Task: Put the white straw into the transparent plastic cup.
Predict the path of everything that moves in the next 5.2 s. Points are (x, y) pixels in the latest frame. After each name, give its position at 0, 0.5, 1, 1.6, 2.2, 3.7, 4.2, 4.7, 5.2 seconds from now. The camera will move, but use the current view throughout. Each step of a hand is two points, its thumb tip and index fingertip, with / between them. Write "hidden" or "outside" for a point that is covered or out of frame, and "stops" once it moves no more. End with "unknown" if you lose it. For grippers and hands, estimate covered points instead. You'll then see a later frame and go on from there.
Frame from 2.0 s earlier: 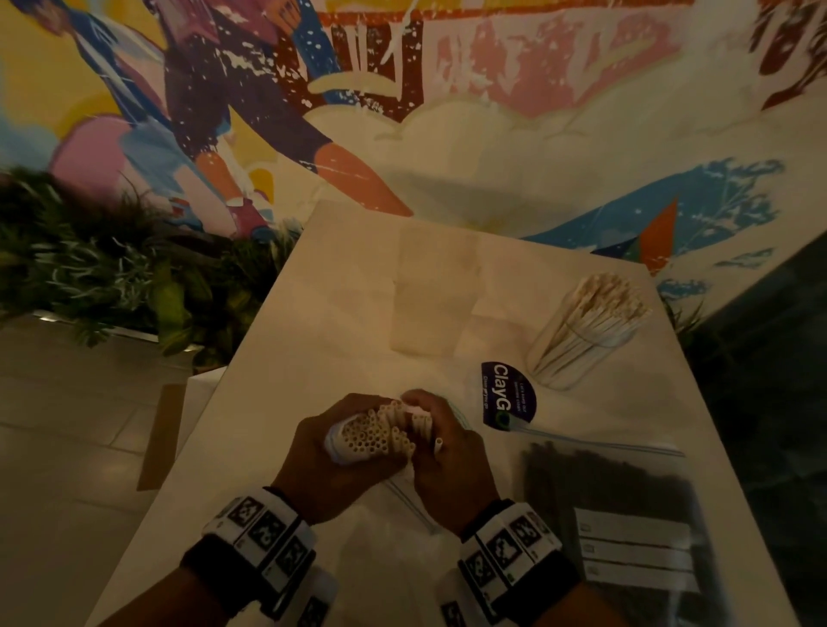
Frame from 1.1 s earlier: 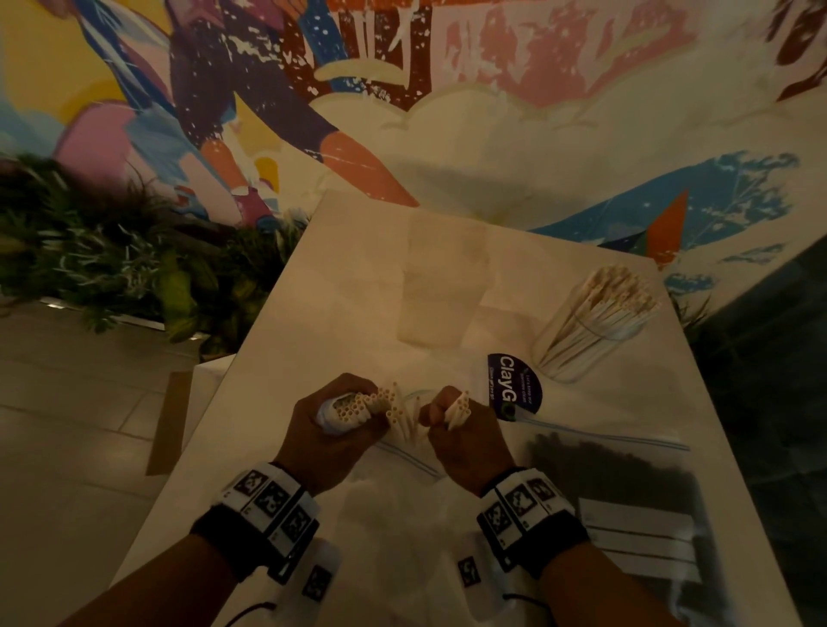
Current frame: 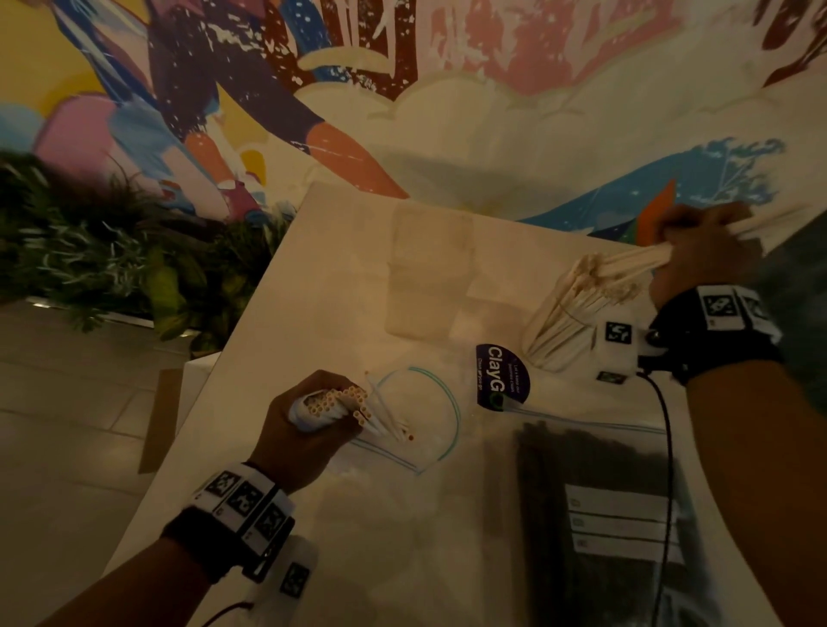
clear zip bag: (394, 424) (392, 425) (395, 420) (395, 420) (392, 410) (393, 418) (411, 415) stops
bunch of white straws: (691, 246) (661, 259) (601, 297) hidden hidden hidden hidden hidden hidden
bunch of white straws: hidden hidden hidden hidden hidden (457, 398) (544, 342) (715, 228) (685, 243)
left hand: (360, 416)/(355, 396) (357, 417)/(354, 395) (364, 416)/(354, 394) (360, 413)/(355, 393) (374, 420)/(372, 392) (375, 394)/(377, 386) stops
right hand: (694, 215)/(701, 216) (649, 212)/(638, 238) (695, 163)/(782, 142) (571, 265)/(592, 258) (369, 432)/(381, 364) (436, 394)/(428, 410) (528, 339)/(565, 324) (723, 203)/(731, 192) (670, 218)/(697, 220)

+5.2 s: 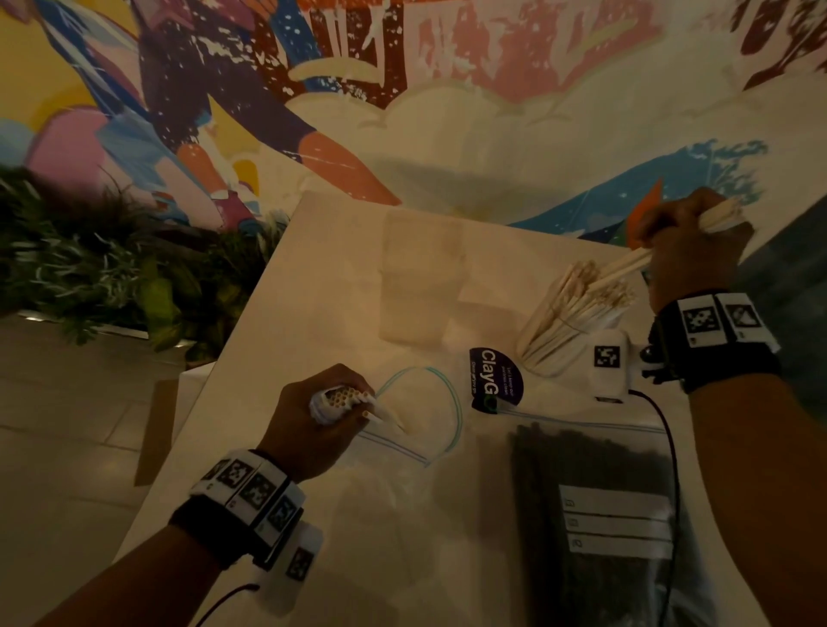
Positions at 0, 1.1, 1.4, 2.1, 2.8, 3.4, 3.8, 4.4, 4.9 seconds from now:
clear zip bag: (402, 420) (400, 418) (400, 415) (401, 412) (365, 427) (383, 425) (382, 425) (399, 418) (393, 418)
bunch of white straws: (665, 246) (628, 264) (597, 286) hidden hidden hidden hidden hidden hidden
bunch of white straws: hidden hidden hidden hidden (380, 407) (437, 400) (444, 393) (518, 343) (699, 224)
right hand: (652, 222)/(676, 223) (615, 254)/(614, 242) (592, 223)/(670, 191) (571, 277)/(578, 277) (361, 422)/(364, 374) (419, 402)/(409, 398) (417, 408)/(410, 412) (454, 362)/(485, 356) (654, 203)/(696, 210)

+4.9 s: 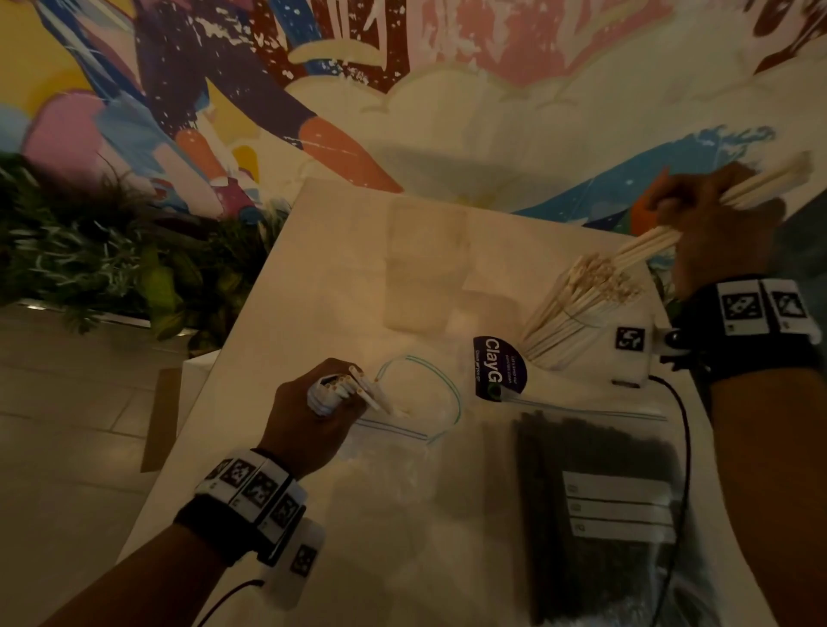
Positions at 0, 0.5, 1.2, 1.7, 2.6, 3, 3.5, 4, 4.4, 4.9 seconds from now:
clear zip bag: (401, 406) (402, 406) (402, 407) (403, 407) (407, 403) (404, 405) (406, 405) (395, 410) (386, 416) (384, 409)
bunch of white straws: (711, 211) (654, 242) (665, 226) (663, 229) (607, 260) hidden hidden hidden hidden hidden
bunch of white straws: hidden hidden hidden hidden hidden hidden hidden hidden (391, 391) (410, 379)
left hand: (367, 394)/(371, 381) (366, 394)/(372, 384) (366, 396)/(369, 381) (367, 396)/(367, 381) (369, 394)/(370, 382) (368, 394)/(369, 381) (370, 392)/(367, 380) (391, 413)/(381, 373) (383, 402)/(372, 375) (381, 389)/(382, 384)
right hand: (666, 190)/(709, 197) (610, 235)/(638, 232) (632, 210)/(668, 210) (628, 216)/(660, 212) (598, 222)/(608, 228) (610, 194)/(620, 165) (567, 258)/(609, 223) (414, 422)/(407, 346) (381, 406)/(375, 365) (397, 379)/(396, 376)

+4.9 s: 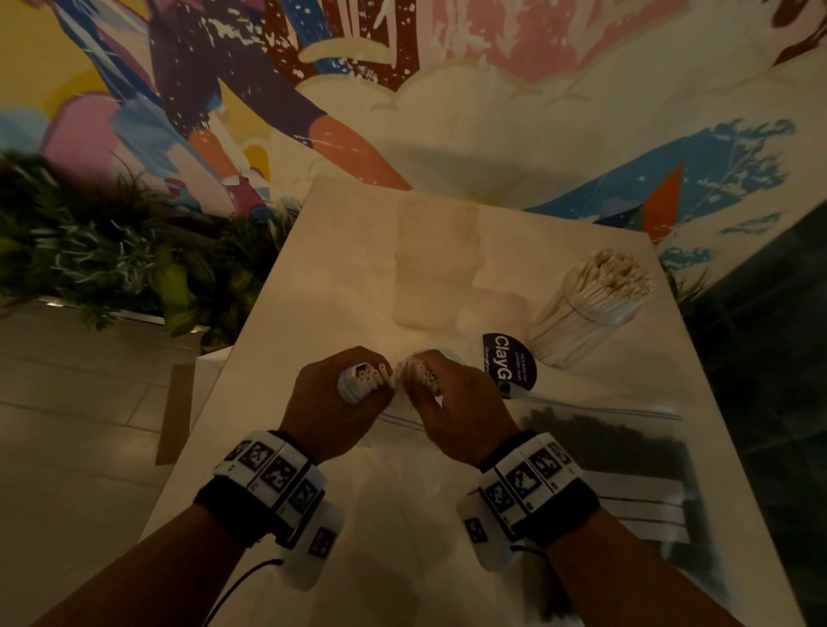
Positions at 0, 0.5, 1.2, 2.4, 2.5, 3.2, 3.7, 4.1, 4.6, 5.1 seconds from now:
clear zip bag: (394, 403) (400, 399) (415, 398) stops
bunch of white straws: (420, 375) (449, 380) (576, 296) (701, 225) (700, 223) (688, 226) (681, 218) (680, 231) stops
left hand: (391, 384)/(392, 379) (380, 381)/(376, 380) (378, 393)/(374, 372) (375, 391)/(374, 388) stops
right hand: (407, 374)/(405, 371) (435, 397)/(418, 396) (550, 281)/(588, 270) (666, 201)/(710, 200) (666, 197)/(706, 196) (656, 202)/(695, 203) (649, 199)/(685, 196) (666, 201)/(651, 207) (675, 201)/(666, 200) (678, 182)/(666, 187)

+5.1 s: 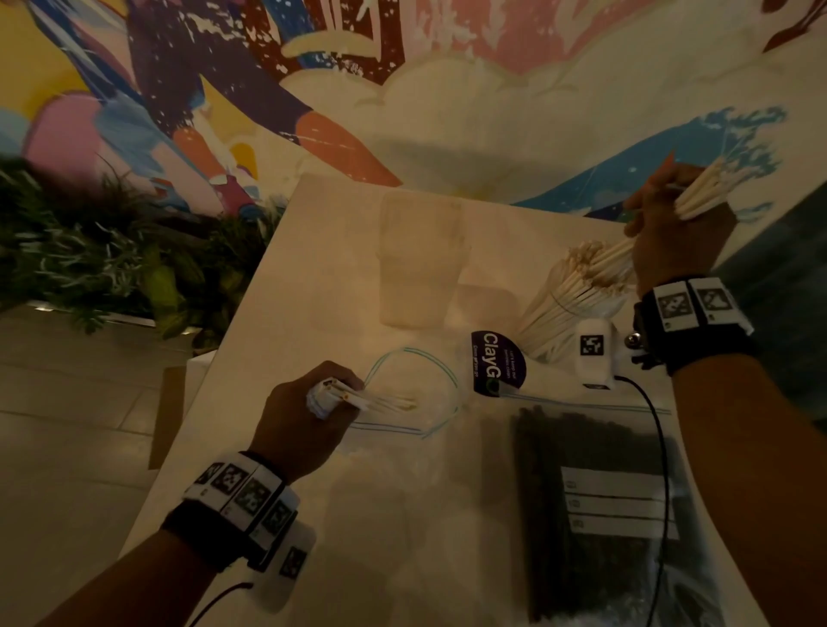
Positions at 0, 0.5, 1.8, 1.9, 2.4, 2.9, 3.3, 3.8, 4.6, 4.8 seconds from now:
clear zip bag: (398, 399) (398, 399) (379, 403) (378, 404) (385, 405) (384, 404) (385, 403) (396, 401) stops
bunch of white straws: (662, 222) (633, 243) hidden hidden hidden hidden hidden hidden hidden hidden
bunch of white straws: hidden hidden hidden hidden (369, 392) (458, 372) (453, 381) (707, 221) (702, 214) (670, 221)
left hand: (360, 398)/(358, 393) (358, 399)/(356, 394) (375, 424)/(354, 348) (372, 432)/(358, 361) (378, 441)/(363, 364) (353, 385)/(351, 386) (352, 388)/(346, 390) (349, 393)/(343, 395) stops
right hand: (661, 175)/(649, 180) (617, 208)/(671, 195) (389, 420)/(374, 372) (377, 423)/(366, 357) (366, 400)/(359, 363) (435, 386)/(438, 378) (424, 388)/(427, 391) (684, 177)/(724, 179) (677, 183)/(704, 187) (629, 191)/(656, 197)

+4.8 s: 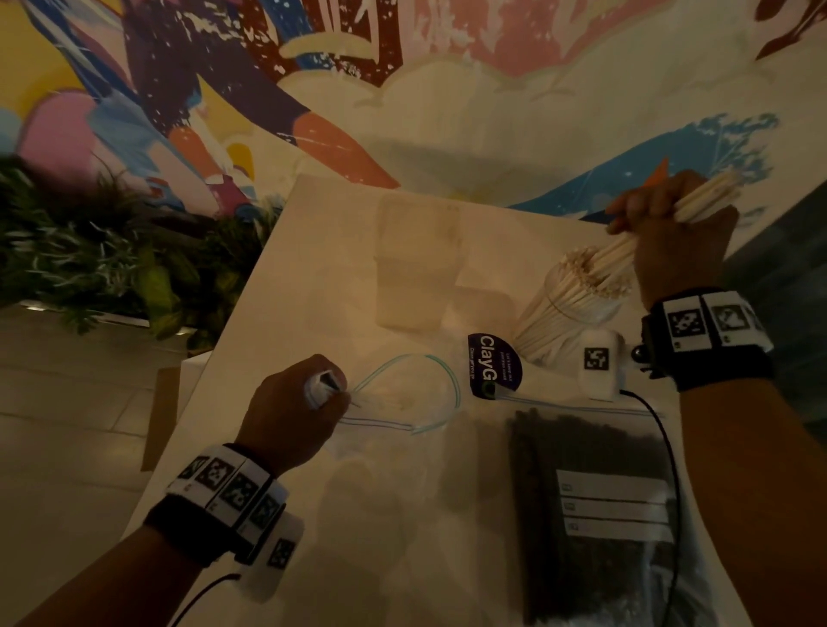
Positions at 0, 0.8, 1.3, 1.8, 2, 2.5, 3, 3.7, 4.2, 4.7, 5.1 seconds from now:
clear zip bag: (394, 401) (394, 400) (395, 400) (394, 399) (394, 399) (392, 402) (391, 399) (394, 415) (365, 412) (384, 416) (405, 393)
bunch of white straws: (665, 226) (668, 232) (674, 226) (640, 244) (609, 267) hidden hidden hidden hidden hidden hidden
bunch of white straws: hidden hidden hidden hidden hidden hidden (333, 385) (358, 417) (437, 391) (436, 410) (526, 343)
left hand: (344, 396)/(338, 395) (343, 397)/(338, 397) (346, 396)/(340, 396) (343, 399)/(339, 398) (345, 398)/(339, 399) (345, 402)/(340, 401) (366, 403)/(331, 337) (354, 425)/(350, 371) (323, 392)/(320, 381) (367, 456)/(371, 405) (370, 402)/(350, 390)
right hand: (625, 196)/(652, 202) (634, 218)/(645, 210) (637, 209)/(646, 199) (625, 211)/(625, 226) (600, 220)/(681, 199) (594, 219)/(638, 192) (585, 219)/(604, 206) (340, 426)/(349, 387) (403, 393)/(398, 393) (407, 415)/(406, 420) (496, 315)/(491, 308)

